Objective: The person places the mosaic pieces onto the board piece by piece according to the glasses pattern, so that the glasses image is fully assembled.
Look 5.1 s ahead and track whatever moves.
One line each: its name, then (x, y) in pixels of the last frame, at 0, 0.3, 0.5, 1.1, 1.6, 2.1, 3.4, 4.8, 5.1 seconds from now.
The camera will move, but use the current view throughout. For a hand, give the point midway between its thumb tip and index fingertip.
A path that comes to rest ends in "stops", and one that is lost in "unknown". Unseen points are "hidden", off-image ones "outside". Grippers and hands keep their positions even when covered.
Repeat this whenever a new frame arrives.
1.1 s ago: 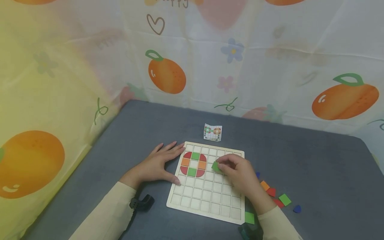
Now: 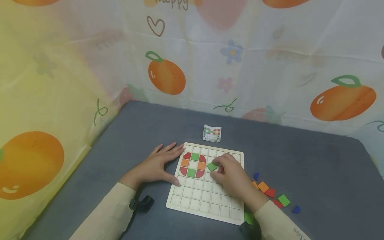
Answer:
orange square tile: (263, 187) (263, 187) (263, 187) (263, 187) (263, 187) (263, 187) (263, 186) (236, 165) (226, 163)
right hand: (208, 168) (208, 168) (207, 168) (208, 160) (243, 159) (269, 167) (256, 185) (233, 162) (223, 161)

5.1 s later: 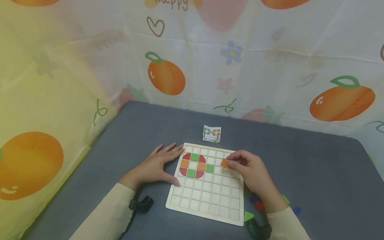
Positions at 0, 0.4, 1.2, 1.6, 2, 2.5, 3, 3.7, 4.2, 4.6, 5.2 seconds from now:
orange square tile: (226, 163) (219, 169) stops
orange square tile: (253, 187) (253, 187) (253, 187) (253, 187) (253, 187) (253, 187) (253, 187) (253, 185) (255, 184) (252, 178) (237, 171)
right hand: (223, 161) (216, 166) (217, 160) (231, 152) (246, 155) (260, 163) (252, 176) (244, 184) (245, 182) (245, 175) (234, 168)

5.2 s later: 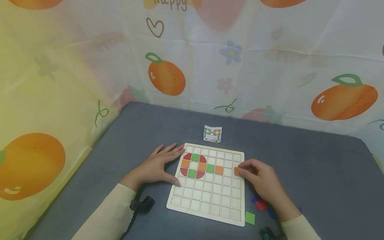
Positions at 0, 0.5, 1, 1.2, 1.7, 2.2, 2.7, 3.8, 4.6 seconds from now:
green square tile: (283, 201) (283, 201) (283, 201) (283, 201) (283, 201) (283, 201) (279, 198) (276, 182) (243, 169)
right hand: (234, 168) (233, 169) (241, 160) (251, 157) (264, 161) (274, 183) (272, 195) (269, 179) (240, 165)

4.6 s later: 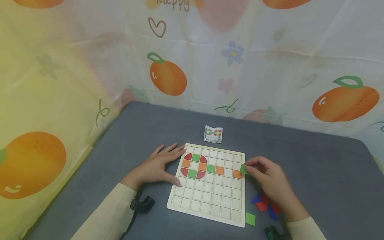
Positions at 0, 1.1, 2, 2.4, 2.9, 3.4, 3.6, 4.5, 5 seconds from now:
green square tile: (244, 169) (229, 163) stops
green square tile: (250, 219) (250, 219) (250, 219) (250, 219) (250, 219) (250, 218) (250, 217) (250, 211) (250, 199)
right hand: (240, 165) (228, 162) (239, 154) (249, 168) (248, 195) (242, 211) (242, 214) (242, 211) (245, 197)

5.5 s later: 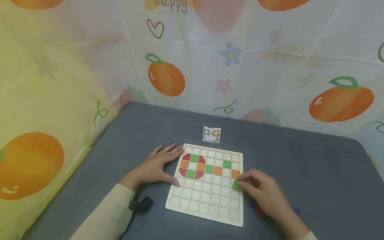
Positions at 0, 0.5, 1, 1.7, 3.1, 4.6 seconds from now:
green square tile: (238, 184) (227, 179) stops
red quarter-circle tile: (268, 192) (268, 192) (268, 192) (268, 192) (265, 186) (249, 164)
right hand: (234, 181) (224, 177) (223, 174) (254, 156) (257, 186) (244, 160)

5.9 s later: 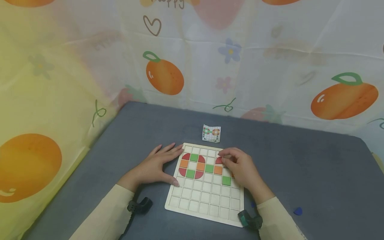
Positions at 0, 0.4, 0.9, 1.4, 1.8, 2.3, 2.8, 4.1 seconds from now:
right hand: (216, 157) (214, 160) (214, 160) (221, 148) (239, 144) (262, 160) (269, 174) (258, 197)

